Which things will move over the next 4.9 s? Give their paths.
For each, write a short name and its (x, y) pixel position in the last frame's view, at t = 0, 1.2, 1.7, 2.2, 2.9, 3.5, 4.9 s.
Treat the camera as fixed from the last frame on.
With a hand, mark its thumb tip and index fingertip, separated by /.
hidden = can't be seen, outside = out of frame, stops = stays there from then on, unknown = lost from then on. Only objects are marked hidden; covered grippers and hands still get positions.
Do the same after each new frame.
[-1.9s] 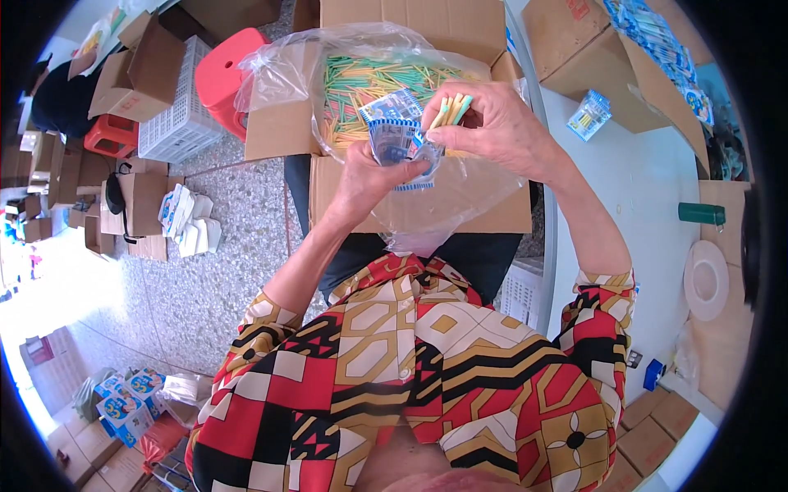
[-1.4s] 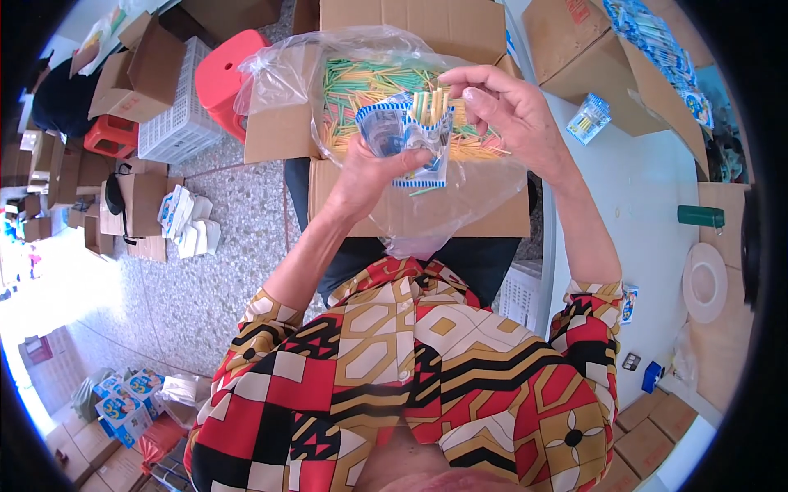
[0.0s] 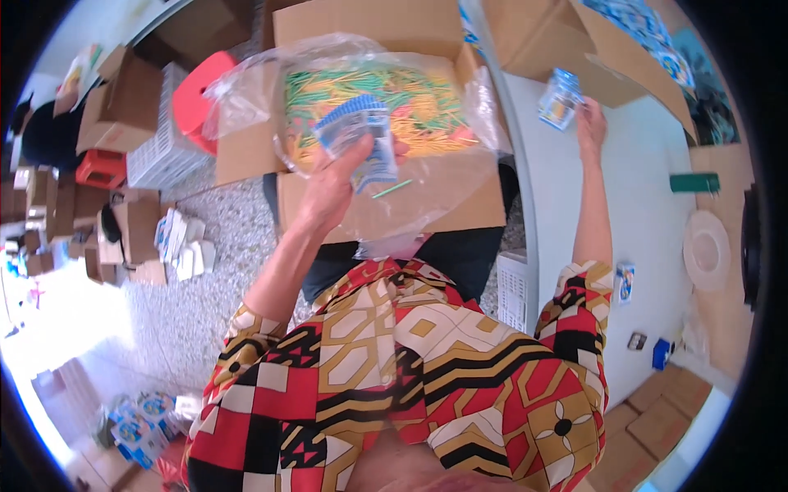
stack of blue-edged plastic packets: (357, 138) (326, 154) (316, 160) (285, 181) (291, 179) hidden (327, 168)
blue-edged plastic packet: hidden (359, 156) (352, 161) (318, 178) (321, 174) hidden (358, 165)
left hand: (365, 136)/(382, 127) (354, 161)/(349, 139) (349, 171)/(340, 147) (323, 187)/(310, 165) (325, 185)/(312, 164) unknown
right hand: (574, 104)/(579, 95) (372, 140)/(373, 124) (378, 146)/(369, 131) (403, 187)/(402, 179) (367, 78)/(369, 74) (333, 86)/(334, 82) (407, 111)/(405, 112)

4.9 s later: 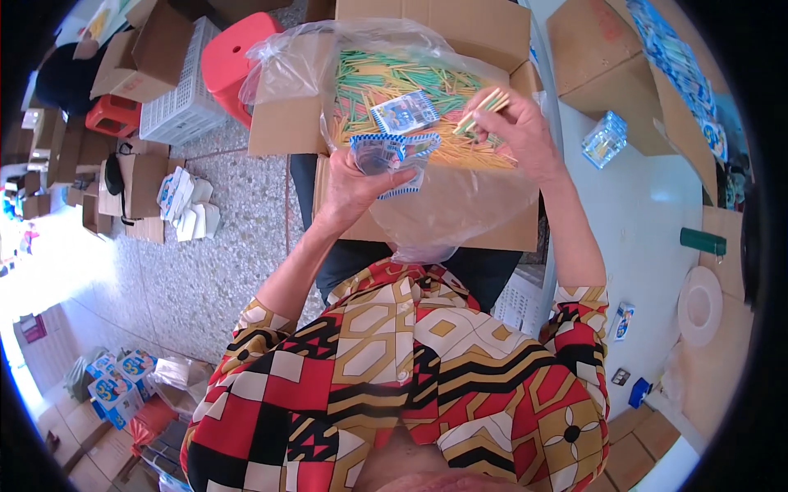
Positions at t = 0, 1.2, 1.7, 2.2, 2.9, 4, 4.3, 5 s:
stack of blue-edged plastic packets: (379, 156) (390, 138) (398, 126) (407, 133) (428, 135) (398, 170) (384, 154) (369, 154)
blue-edged plastic packet: (412, 161) (437, 158) (449, 143) (604, 163) (600, 139) stops
blue-edged plastic packet: hidden hidden hidden hidden hidden (420, 172) (413, 155) (397, 156)
bundle of yellow and green sticks: (481, 112) (447, 125) hidden hidden hidden hidden hidden hidden
left hand: (409, 172)/(403, 154) (433, 167)/(424, 126) (436, 145)/(432, 116) (420, 135)/(435, 130) (451, 151)/(452, 139) (421, 179)/(420, 166) (411, 169)/(406, 148) (397, 168)/(389, 147)
right hand: (473, 120)/(470, 120) (455, 125)/(431, 101) (476, 135)/(459, 124) (614, 161)/(608, 156) (599, 136)/(610, 125) (438, 177)/(440, 164) (433, 125)/(430, 119) (445, 62)/(439, 45)

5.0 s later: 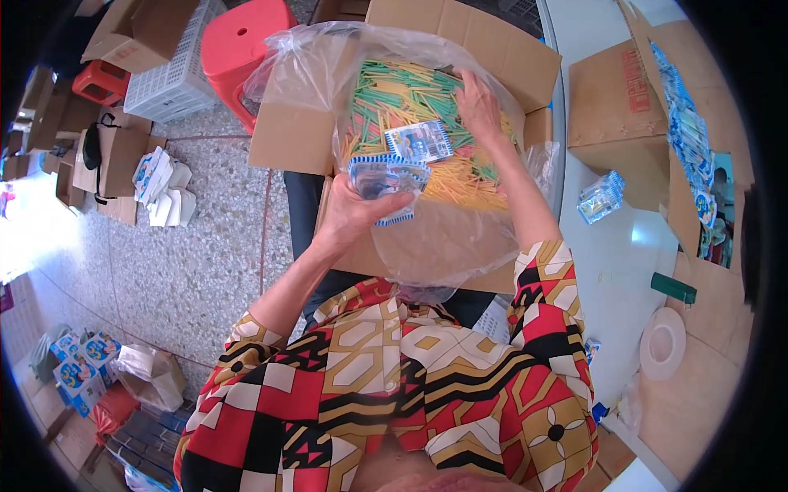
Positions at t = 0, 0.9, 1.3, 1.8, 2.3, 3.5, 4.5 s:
stack of blue-edged plastic packets: (379, 180) (384, 182) (395, 185) (409, 189) (420, 193) (368, 172) (382, 183)
blue-edged plastic packet: (408, 186) (412, 189) (423, 193) (437, 199) (448, 202) (413, 189) (422, 198)
bundle of green sticks: hidden hidden (482, 134) (499, 160) (494, 185) hidden hidden
right hand: (461, 88)/(459, 70) (451, 88)/(449, 82) (474, 136)/(470, 134) (487, 165)/(485, 159) (480, 197)/(479, 188) (463, 159)/(453, 147) (451, 142)/(452, 138)

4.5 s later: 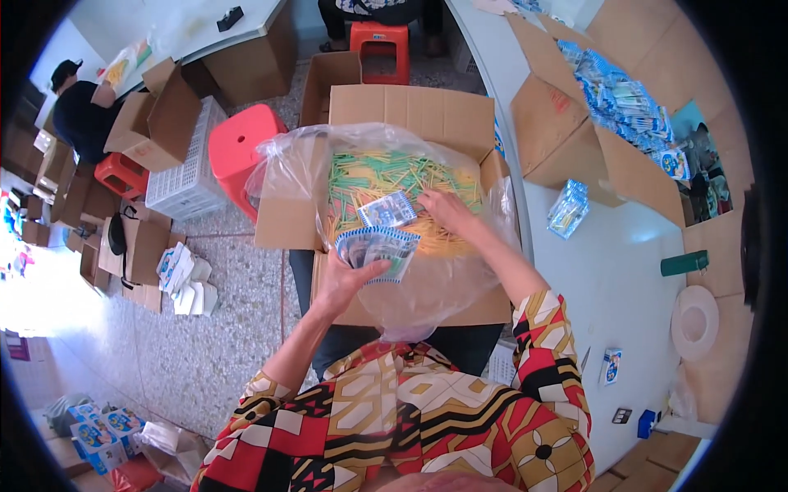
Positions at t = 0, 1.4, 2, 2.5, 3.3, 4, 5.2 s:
stack of blue-edged plastic packets: (357, 248) (384, 232) (386, 237) (383, 227) (389, 228) (403, 227) (430, 236)
blue-edged plastic packet: (393, 255) (421, 242) (426, 242) (423, 236) (426, 240) (450, 247) (563, 214)
left hand: (388, 263)/(382, 242) (412, 250)/(410, 233) (413, 252)/(410, 235) (417, 246)/(412, 222) (420, 248)/(414, 218) (442, 257)/(440, 227) (450, 253)/(449, 238)
right hand: (425, 206)/(426, 203) (467, 195)/(461, 186) (462, 203)/(456, 193) (461, 212)/(459, 199) (449, 213)/(441, 185) (460, 252)/(462, 216) (525, 230)/(524, 216)

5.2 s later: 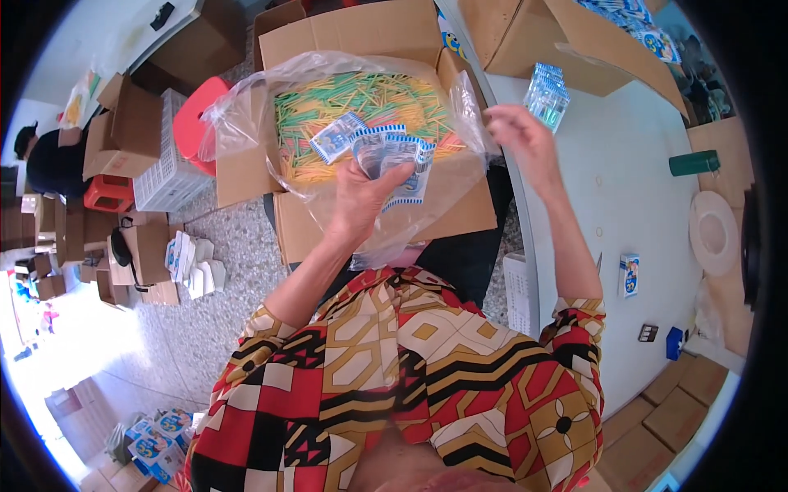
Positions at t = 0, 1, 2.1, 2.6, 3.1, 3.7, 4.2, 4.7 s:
stack of blue-edged plastic packets: (379, 153) (348, 179) (345, 187) (310, 182) (297, 186) (303, 183) (305, 185) (309, 186)
blue-edged plastic packet: (410, 170) (378, 172) (361, 182) (337, 176) (322, 183) (330, 180) (333, 182) (337, 185)
left hand: (407, 167)/(404, 151) (378, 195)/(372, 174) (366, 194)/(363, 184) (339, 188)/(332, 174) (324, 193)/(315, 176) (330, 190)/(322, 174) (332, 190)/(328, 177) (340, 194)/(332, 177)
right hand: (498, 128)/(494, 113) (389, 178)/(393, 157) (373, 181)/(369, 171) (354, 99)/(348, 89) (364, 81)/(355, 75) (360, 82)/(351, 80) (361, 84)/(352, 81) (387, 106)/(389, 108)

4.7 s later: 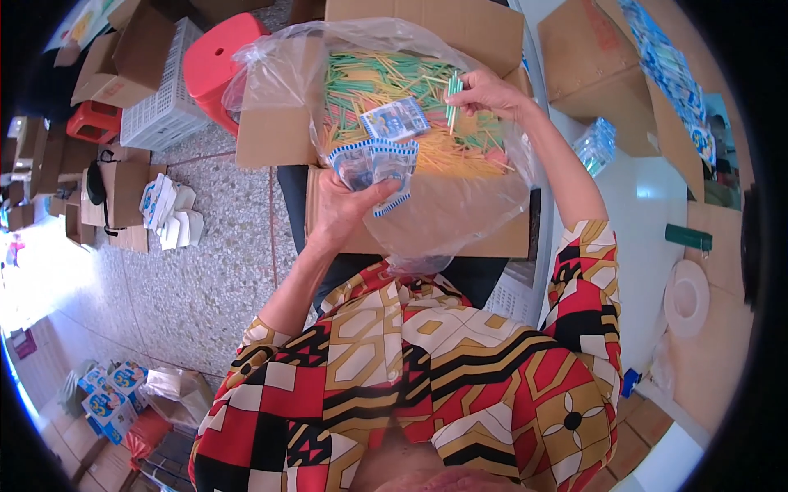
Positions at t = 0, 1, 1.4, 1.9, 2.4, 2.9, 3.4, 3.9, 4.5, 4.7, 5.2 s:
stack of blue-edged plastic packets: (359, 166) (413, 173) (418, 162) (424, 124) (429, 132) (423, 131) (417, 125) (432, 139) (445, 151) (449, 150) (462, 163)
blue-edged plastic packet: (393, 173) (451, 185) (458, 180) (470, 151) (473, 158) (464, 162) (465, 156) (565, 167) (588, 162) stops
bundle of green sticks: (453, 100) (492, 149) (489, 146) hidden hidden hidden hidden hidden hidden hidden hidden
single yellow stick: hidden hidden hidden hidden hidden (512, 99) (486, 106) hidden hidden hidden hidden
left hand: (394, 185)/(388, 163) (433, 191)/(430, 175) (441, 187)/(441, 170) (453, 155)/(452, 132) (448, 160)/(450, 140) (451, 164)/(452, 138) (452, 150)/(453, 128) (436, 134)/(444, 133) (449, 148)/(453, 144) (455, 153)/(457, 145) (459, 178)/(453, 167)
right hand: (444, 101)/(444, 103) (483, 151)/(474, 146) (473, 159)/(467, 147) (484, 104)/(451, 106) (470, 108)/(461, 96) (514, 97)/(510, 90) (493, 123)/(485, 112) (557, 153)/(551, 147) (594, 159)/(592, 154) (599, 163)/(607, 159) (494, 183)/(506, 162)

